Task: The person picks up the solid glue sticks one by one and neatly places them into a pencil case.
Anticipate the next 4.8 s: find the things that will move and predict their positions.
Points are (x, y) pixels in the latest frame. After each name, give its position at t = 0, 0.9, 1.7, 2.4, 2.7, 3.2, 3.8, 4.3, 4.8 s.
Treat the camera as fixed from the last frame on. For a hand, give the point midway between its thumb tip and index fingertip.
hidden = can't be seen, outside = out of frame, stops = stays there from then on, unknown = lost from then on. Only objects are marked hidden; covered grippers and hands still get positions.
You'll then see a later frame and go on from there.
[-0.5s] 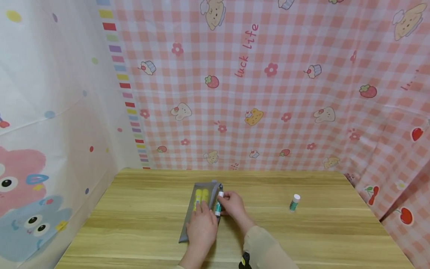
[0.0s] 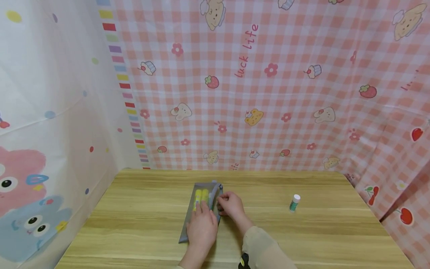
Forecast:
right hand: (217, 195) (221, 196) (231, 197) (244, 198) (249, 198) (258, 199) (277, 197) (291, 195) (297, 194)

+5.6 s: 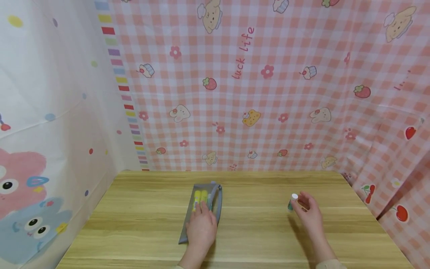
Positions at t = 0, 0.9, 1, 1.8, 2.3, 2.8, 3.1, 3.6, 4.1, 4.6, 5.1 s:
green glue stick with white cap: (292, 203) (290, 202) (287, 202) (260, 201) (243, 203) (229, 203) (224, 204) (220, 205) (215, 205) stops
right hand: (292, 193) (285, 196) (283, 196) (257, 193) (240, 194) (227, 195) (222, 195) (218, 197) (217, 198) (219, 199) (231, 198)

